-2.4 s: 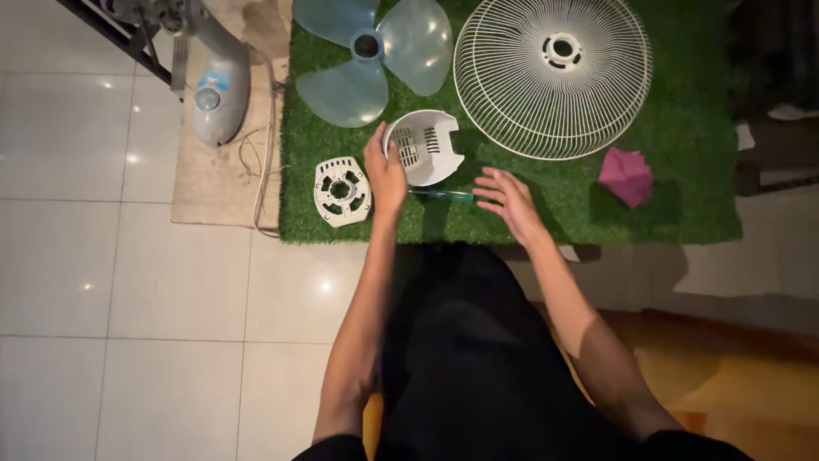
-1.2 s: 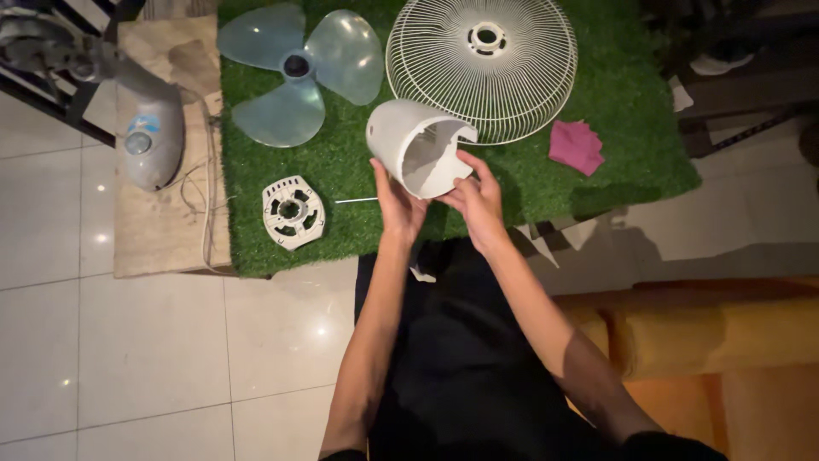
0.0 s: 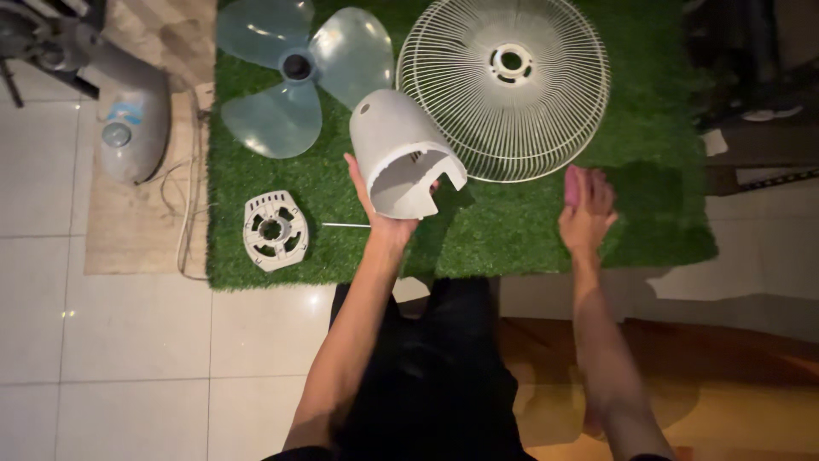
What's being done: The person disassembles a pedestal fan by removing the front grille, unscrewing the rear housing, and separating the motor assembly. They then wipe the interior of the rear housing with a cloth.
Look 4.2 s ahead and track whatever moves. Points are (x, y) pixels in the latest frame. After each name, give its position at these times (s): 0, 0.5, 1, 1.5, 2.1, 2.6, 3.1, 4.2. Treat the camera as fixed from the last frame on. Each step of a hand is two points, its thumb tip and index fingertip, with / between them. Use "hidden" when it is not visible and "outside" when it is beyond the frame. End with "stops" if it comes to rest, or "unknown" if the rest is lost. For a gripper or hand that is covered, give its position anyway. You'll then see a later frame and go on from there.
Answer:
white plastic rear motor housing: (403, 154) (371, 150) (374, 154) (382, 166) (373, 161) (364, 166) (394, 169) (366, 160)
pink cleaning cloth: (582, 187) (567, 187) (404, 183) (390, 200) (373, 219) (389, 193) hidden hidden
left hand: (345, 158)/(398, 138) (316, 158)/(357, 132) (323, 162)/(357, 138) (326, 168)/(369, 147) (312, 161)/(352, 140) (309, 170)/(348, 142) (334, 175)/(386, 162) (319, 150)/(356, 137)
right hand: (569, 206)/(583, 175) (585, 181)/(588, 169) (417, 190)/(413, 157) (380, 194)/(368, 161) (385, 215)/(370, 198) (403, 185)/(394, 157) (373, 190)/(371, 168) (364, 202)/(363, 191)

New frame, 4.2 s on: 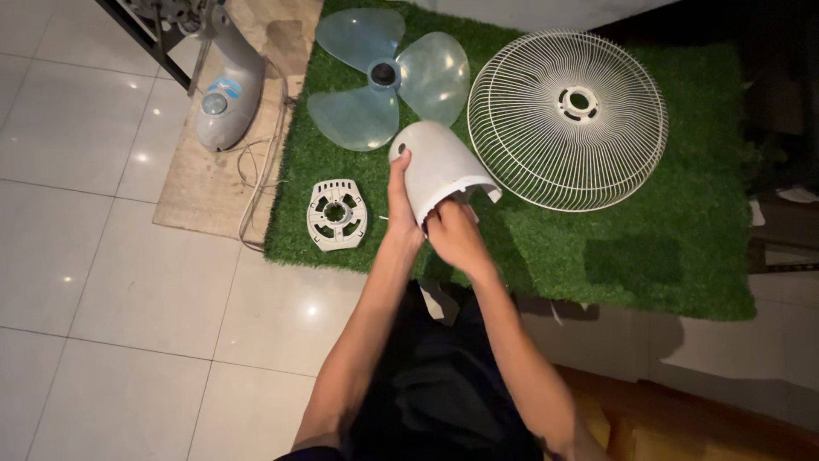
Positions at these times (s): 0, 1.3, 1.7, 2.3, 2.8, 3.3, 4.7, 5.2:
white plastic rear motor housing: (440, 172) (435, 166) (450, 170) (466, 186) (458, 182) (464, 192) (444, 177) (452, 180)
pink cleaning cloth: hidden (440, 217) (447, 225) (449, 237) (452, 248) hidden (415, 197) (416, 188)
left hand: (404, 154)/(432, 151) (396, 153)/(419, 143) (408, 164)/(431, 154) (418, 172)/(436, 166) (420, 172)/(434, 169) (422, 185)/(443, 175) (398, 155)/(428, 158) (402, 167)/(434, 169)
right hand: (428, 210)/(427, 201) (439, 206)/(429, 188) (445, 197)/(437, 177) (436, 219)/(436, 193) (459, 246)/(449, 231) (446, 220)/(448, 199) (426, 204)/(414, 185) (423, 195)/(419, 189)

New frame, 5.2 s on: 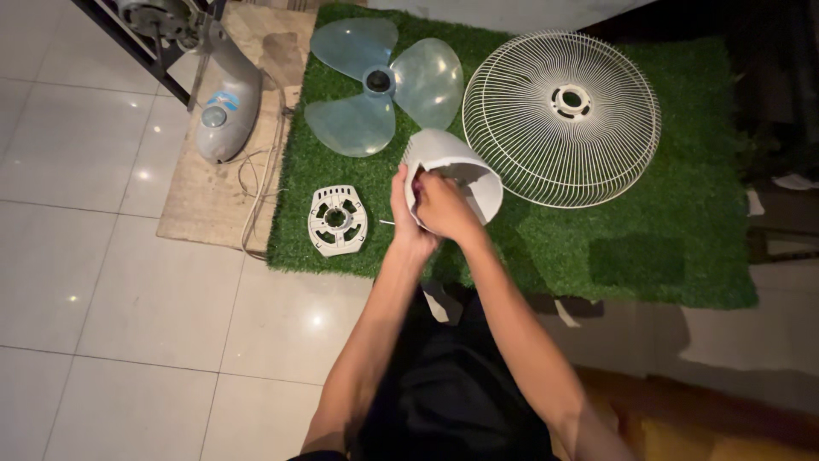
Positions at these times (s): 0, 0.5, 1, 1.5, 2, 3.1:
white plastic rear motor housing: (452, 178) (422, 172) (452, 186) (424, 168) (448, 178) (462, 188)
pink cleaning cloth: (417, 188) (404, 208) (427, 202) (417, 213) hidden hidden
left hand: (402, 167)/(434, 168) (372, 169)/(403, 161) (403, 189)/(432, 173) (375, 169)/(404, 161) (408, 172)/(419, 165) (441, 178)/(404, 165)
right hand: (424, 195)/(420, 188) (415, 207)/(390, 184) (428, 177)/(426, 167) (429, 215)/(408, 183) (433, 200)/(431, 184) (441, 210)/(447, 179)

